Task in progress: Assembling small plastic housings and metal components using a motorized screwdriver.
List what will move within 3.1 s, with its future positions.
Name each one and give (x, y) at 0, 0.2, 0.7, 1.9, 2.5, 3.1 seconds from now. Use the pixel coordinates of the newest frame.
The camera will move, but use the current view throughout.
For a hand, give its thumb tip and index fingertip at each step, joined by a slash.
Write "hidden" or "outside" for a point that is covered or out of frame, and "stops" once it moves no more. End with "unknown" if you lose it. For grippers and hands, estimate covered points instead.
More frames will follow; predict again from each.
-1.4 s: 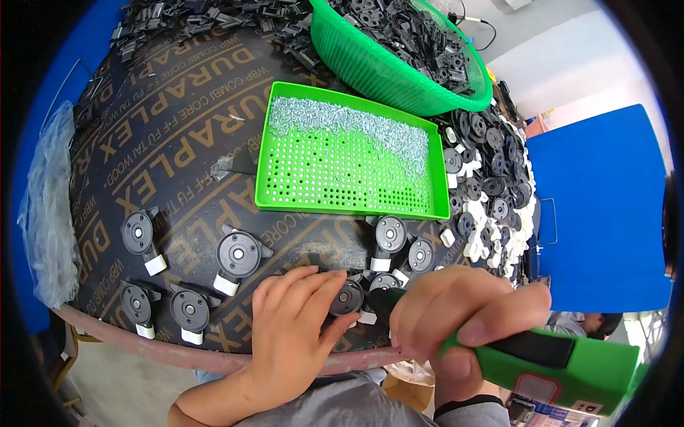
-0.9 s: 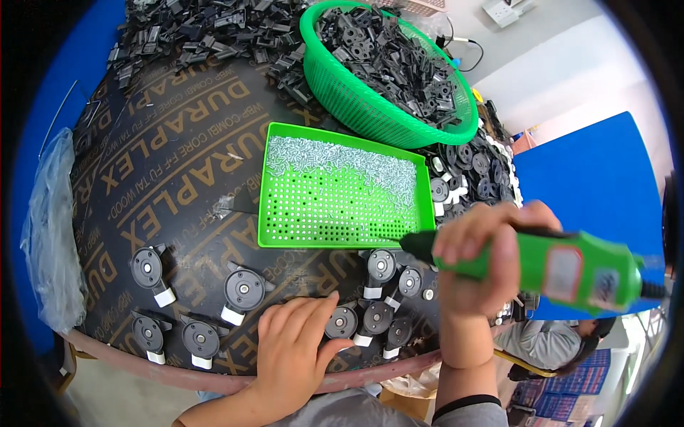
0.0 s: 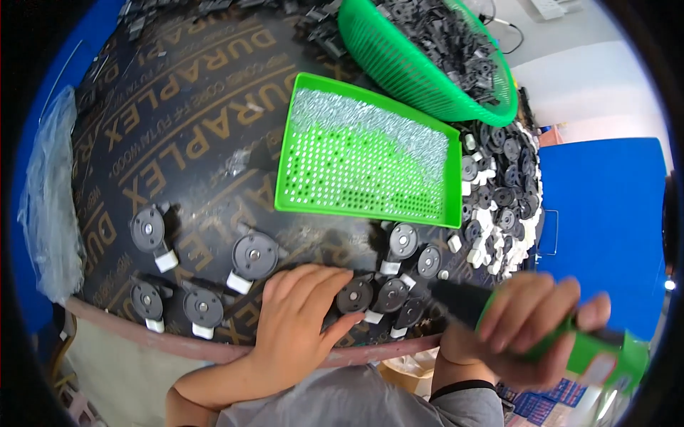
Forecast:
green electric screwdriver: (540, 336) (474, 383) (457, 376) (523, 225) (489, 371) (467, 377)
right hand: (574, 327)/(592, 292) (464, 426)/(508, 393) (455, 416)/(494, 380) (496, 187)/(520, 164) (494, 420)/(534, 376) (431, 413)/(461, 388)

